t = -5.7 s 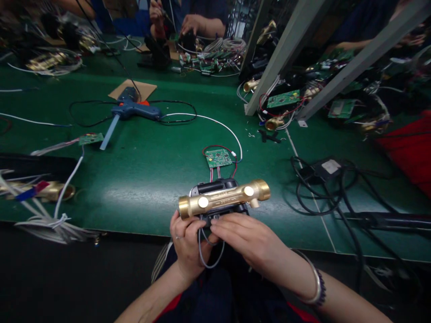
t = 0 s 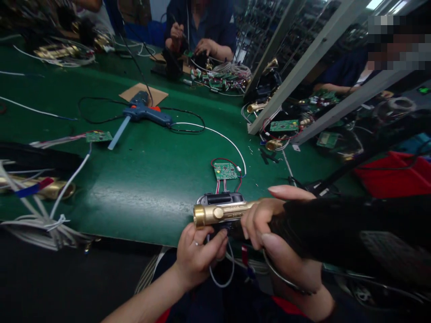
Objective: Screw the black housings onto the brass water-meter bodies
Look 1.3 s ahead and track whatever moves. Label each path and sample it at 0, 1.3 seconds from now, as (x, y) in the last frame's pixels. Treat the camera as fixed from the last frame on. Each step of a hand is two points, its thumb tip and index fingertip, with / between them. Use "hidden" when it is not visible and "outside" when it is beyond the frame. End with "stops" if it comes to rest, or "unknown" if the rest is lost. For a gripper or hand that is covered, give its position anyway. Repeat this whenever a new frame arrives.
brass water meter with black housing, circuit board and cables: (226, 213) (259, 212)
left hand: (220, 238)/(225, 231) (276, 262)/(268, 263)

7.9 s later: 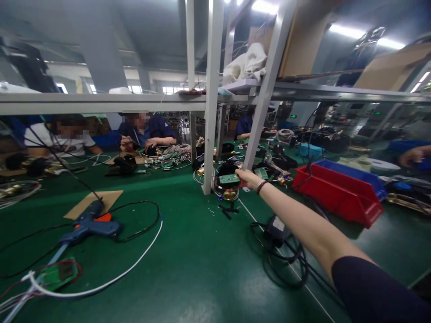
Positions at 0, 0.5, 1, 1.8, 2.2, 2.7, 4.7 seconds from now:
brass water meter with black housing, circuit board and cables: hidden hidden (258, 285) outside outside outside outside

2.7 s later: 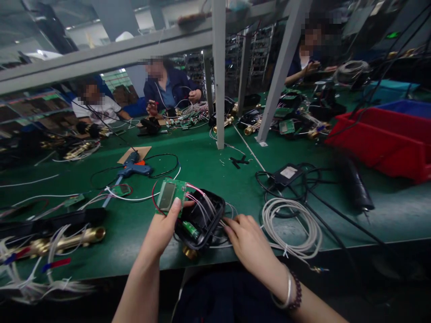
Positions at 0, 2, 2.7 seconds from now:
brass water meter with black housing, circuit board and cables: (199, 220) (252, 259) (191, 224)
left hand: (182, 198)/(190, 202) (185, 207)/(198, 206) (180, 200)/(192, 188)
right hand: (227, 224)/(222, 221) (263, 260)/(244, 242) (182, 226)/(178, 220)

